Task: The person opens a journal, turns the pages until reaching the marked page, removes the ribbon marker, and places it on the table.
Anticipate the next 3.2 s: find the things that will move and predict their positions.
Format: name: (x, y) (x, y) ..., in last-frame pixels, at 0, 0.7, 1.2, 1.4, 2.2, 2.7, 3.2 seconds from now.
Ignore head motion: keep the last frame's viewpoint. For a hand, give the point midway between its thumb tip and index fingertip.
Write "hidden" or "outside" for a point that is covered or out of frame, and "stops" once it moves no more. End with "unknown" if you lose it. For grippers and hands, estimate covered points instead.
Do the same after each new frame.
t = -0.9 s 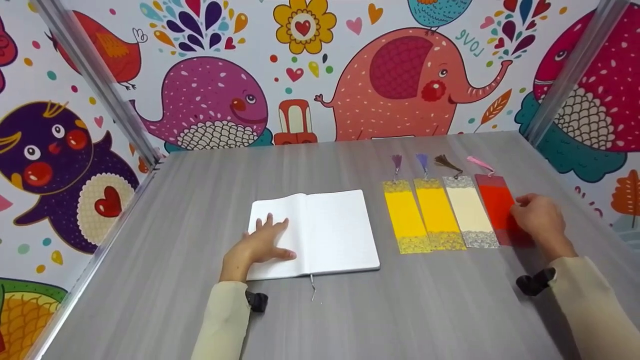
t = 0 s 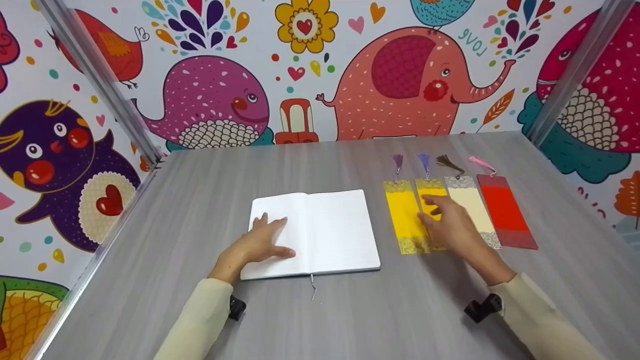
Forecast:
green journal with white pages: (311, 234) (310, 233) (309, 231) (309, 230) (322, 227) (338, 225) (342, 225)
left hand: (289, 240) (257, 227) (245, 222) (249, 218) (291, 193) (312, 197) (336, 229)
right hand: (421, 211) (374, 228) (369, 243) (370, 245) (368, 244) (374, 228) (376, 225)

